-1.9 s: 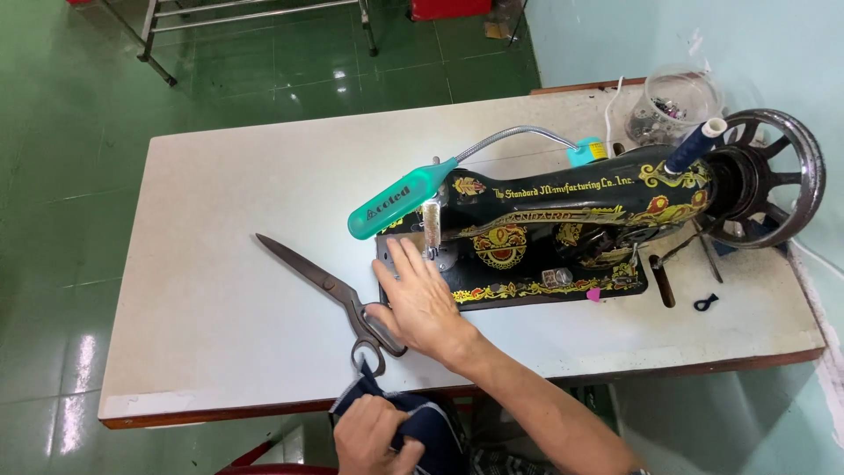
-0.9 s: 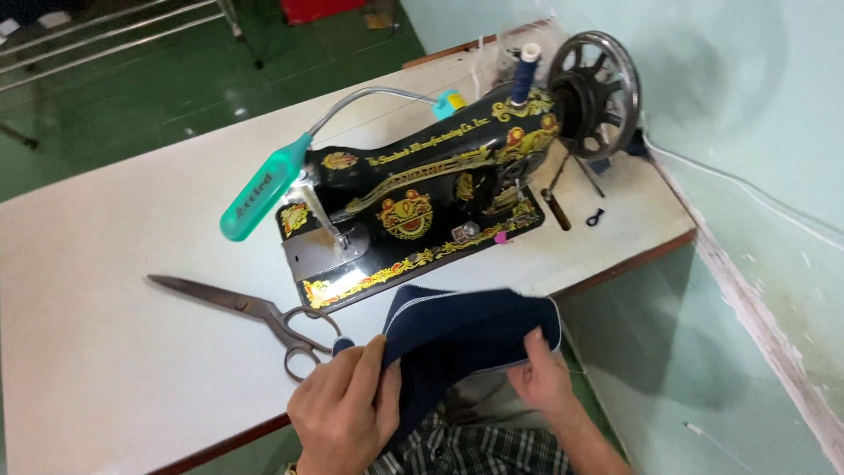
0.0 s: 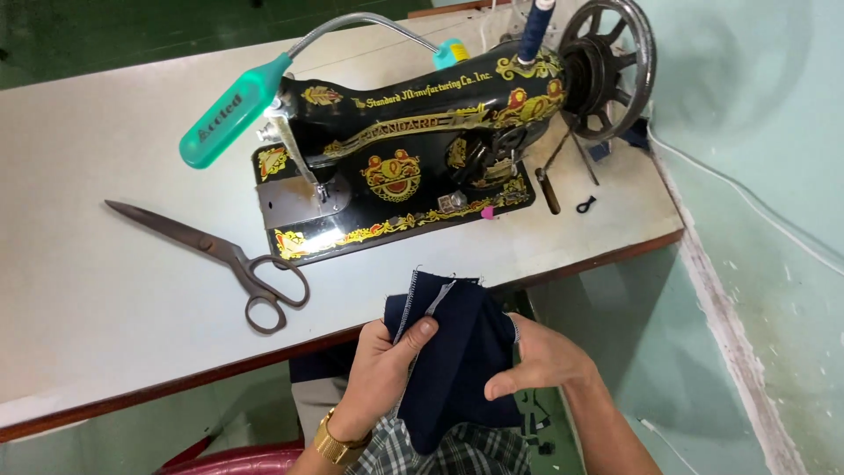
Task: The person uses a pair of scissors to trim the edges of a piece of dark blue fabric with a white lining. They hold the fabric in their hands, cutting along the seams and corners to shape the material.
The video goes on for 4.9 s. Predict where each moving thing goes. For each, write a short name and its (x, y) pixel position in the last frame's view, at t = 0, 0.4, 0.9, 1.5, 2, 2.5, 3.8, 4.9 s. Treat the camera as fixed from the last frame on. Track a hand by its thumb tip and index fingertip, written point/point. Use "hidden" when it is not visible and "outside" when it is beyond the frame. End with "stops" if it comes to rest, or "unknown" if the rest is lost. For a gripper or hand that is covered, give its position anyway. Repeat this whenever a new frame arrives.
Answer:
dark blue fabric with white lining: (455, 354) (437, 323) (445, 350) (441, 333) (455, 336) (465, 334) (457, 328) (436, 296)
left hand: (433, 321)/(441, 337) (415, 290)/(431, 295) (438, 344)/(451, 346) (420, 314)/(388, 262) (422, 319)/(440, 325) (448, 326)/(442, 328) (440, 318)/(432, 326) (432, 319)/(440, 302)
right hand: (485, 389)/(457, 339) (448, 330)/(433, 306) (457, 336)/(442, 320) (445, 336)/(438, 309) (457, 339)/(448, 319) (468, 339)/(455, 328) (458, 329)/(448, 316) (454, 295)/(444, 302)

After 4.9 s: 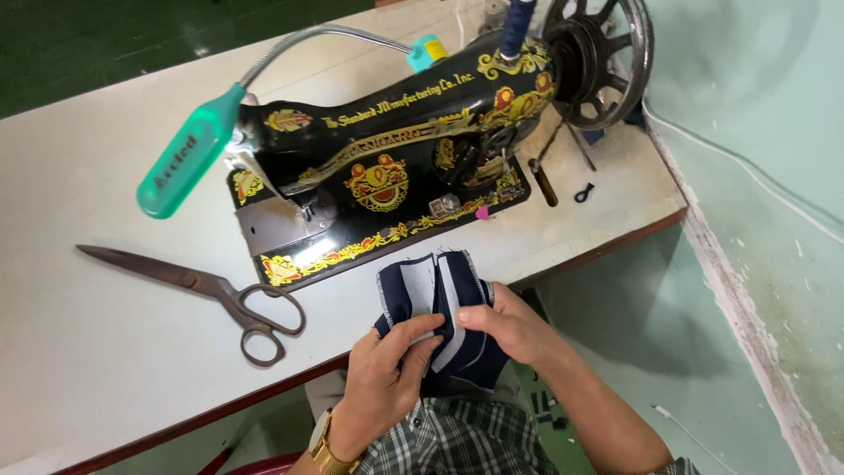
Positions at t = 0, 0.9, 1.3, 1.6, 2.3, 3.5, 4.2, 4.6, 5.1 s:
large metal tailor's scissors: (193, 280) (193, 280) (193, 280) (193, 280) (193, 280) (193, 280) (193, 280) (183, 292) (322, 359)
dark blue fabric with white lining: (438, 314) (390, 310) (383, 324) (369, 328) (366, 327) (395, 288) (443, 239) (436, 234) (442, 230)
teal gooseneck lamp: (187, 157) (187, 157) (188, 166) (221, 192) (237, 199) stops
left hand: (435, 340)/(442, 322) (395, 321)/(399, 309) (379, 339)/(382, 330) (358, 342)/(361, 332) (370, 336)/(367, 323) (399, 334)/(401, 335) (167, 257)/(98, 265) (137, 253)/(103, 243) (377, 307)/(371, 298)
right hand: (456, 311)/(446, 318) (403, 326)/(407, 306) (229, 211)/(140, 176) (219, 179)/(199, 202) (384, 342)/(372, 322) (429, 316)/(428, 342) (437, 253)/(427, 270) (432, 253)/(418, 272) (434, 248)/(417, 258)

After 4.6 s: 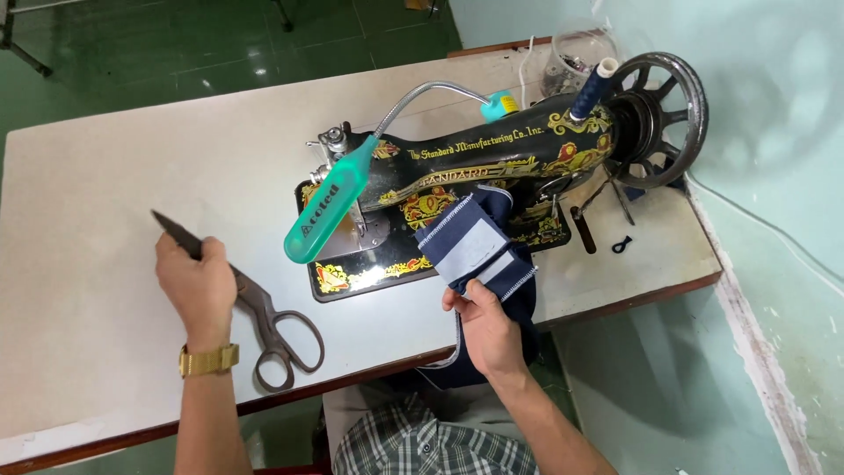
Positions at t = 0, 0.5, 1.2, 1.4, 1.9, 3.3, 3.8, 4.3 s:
large metal tailor's scissors: (239, 286) (361, 367) (351, 382) (348, 384) (337, 353) (336, 324) (273, 303) (275, 301)
dark blue fabric with white lining: (481, 264) (483, 261) (471, 266) (472, 267) (480, 257) (486, 261) (474, 262) (456, 289)
left hand: (205, 245)/(176, 232) (417, 325)/(411, 316) (425, 323)/(416, 328) (426, 322)/(416, 334) (430, 296)/(410, 315) (432, 296)/(412, 299) (382, 305)/(355, 303) (436, 299)/(415, 304)
right hand: (474, 281)/(460, 297) (474, 277)/(456, 284) (465, 289)/(448, 280) (464, 292)/(446, 281) (468, 278)/(463, 253) (479, 275)/(446, 274) (479, 280)/(461, 312) (468, 321)/(443, 315)

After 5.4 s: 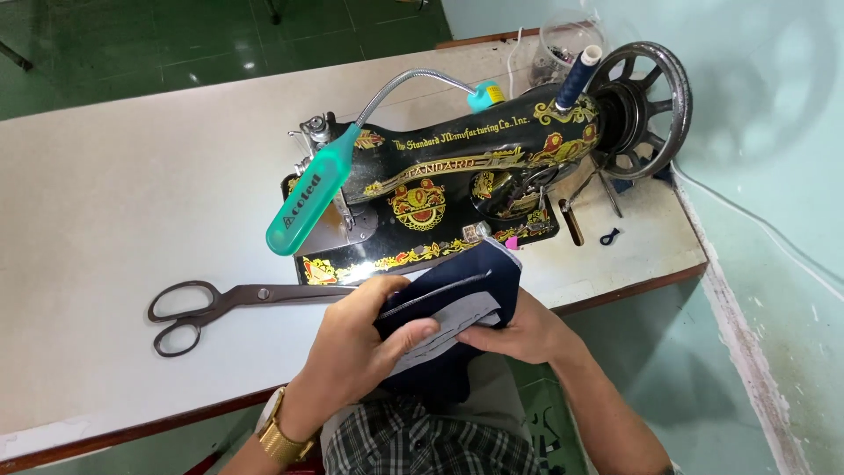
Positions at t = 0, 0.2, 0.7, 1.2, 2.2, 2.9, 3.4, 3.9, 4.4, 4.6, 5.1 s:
large metal tailor's scissors: (261, 293) (261, 293) (261, 293) (261, 293) (262, 301) (326, 386) (339, 388) (353, 386) (352, 392) (356, 391) (359, 390)
dark blue fabric with white lining: (446, 321) (444, 316) (441, 313) (435, 321) (418, 321) (427, 322) (427, 327) (427, 332) (429, 334) (426, 334) (422, 338)
left hand: (432, 324)/(410, 287) (429, 332)/(415, 345) (445, 321)/(445, 316) (437, 313)/(443, 310) (298, 311)/(321, 283) (401, 367)/(376, 376) (405, 372)/(383, 383) (428, 374)/(398, 386) stops
right hand: (460, 333)/(441, 306) (455, 329)/(437, 297) (457, 316)/(459, 259) (459, 331)/(456, 319) (464, 307)/(457, 301) (473, 323)/(462, 307) (479, 332)/(468, 312) (479, 345)/(470, 324) (481, 353)/(478, 320) (480, 355)/(483, 313) (468, 363)/(472, 315)

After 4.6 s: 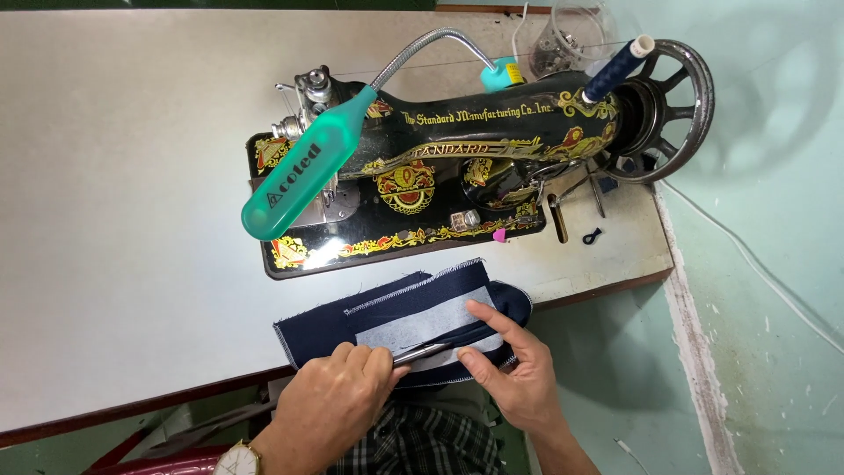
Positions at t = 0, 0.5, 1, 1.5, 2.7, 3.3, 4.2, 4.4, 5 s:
large metal tailor's scissors: (330, 387) (334, 386) (327, 384) (314, 387) (310, 381) (310, 390) (316, 383) (318, 388) (309, 392)
dark blue fabric with white lining: (409, 327) (406, 332) (403, 334) (402, 331) (395, 334) (392, 324) (391, 311) (392, 313) (387, 321)
left hand: (405, 374)/(369, 383) (411, 373)/(375, 383) (411, 376)/(372, 385) (405, 376)/(370, 379) (406, 363)/(365, 378) (388, 351)/(370, 379) (388, 346)/(358, 369) (389, 352)/(358, 357) (398, 358)/(358, 378)
right hand: (465, 353)/(470, 308) (454, 361)/(461, 311) (453, 364)/(459, 313) (456, 361)/(465, 311) (456, 359)/(466, 334) (463, 346)/(459, 324) (438, 337)/(449, 304) (437, 341)/(451, 306) (431, 350)/(446, 314)

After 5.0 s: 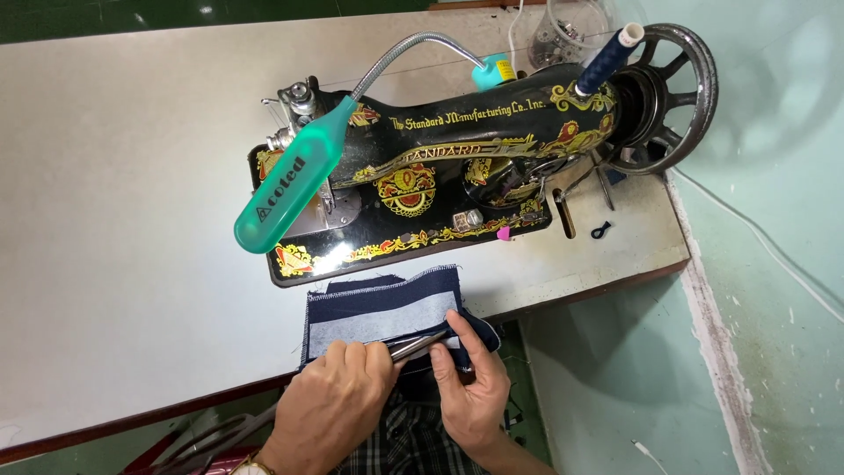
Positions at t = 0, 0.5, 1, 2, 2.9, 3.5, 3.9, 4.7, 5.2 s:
large metal tailor's scissors: (314, 398) (311, 396) (340, 373) (354, 365) (335, 340) (472, 357) (437, 355) (275, 363) (306, 377)
dark blue fabric with white lining: (393, 325) (393, 322) (366, 351) (394, 385) (378, 360) (511, 378) (477, 367) (380, 278) (371, 302)
left hand: (404, 362)/(366, 382) (385, 357)/(355, 379) (430, 355)/(398, 350) (396, 344)/(385, 363) (380, 310)/(373, 329) (534, 355)/(518, 372) (484, 336)/(480, 354) (351, 308)/(338, 288) (354, 333)/(351, 340)
right hand: (438, 352)/(451, 316) (441, 340)/(460, 301) (409, 365)/(425, 316) (412, 371)/(413, 335) (395, 347)/(387, 321) (512, 389)/(521, 366) (478, 371)/(478, 342) (403, 285)/(405, 248) (418, 311)/(424, 274)

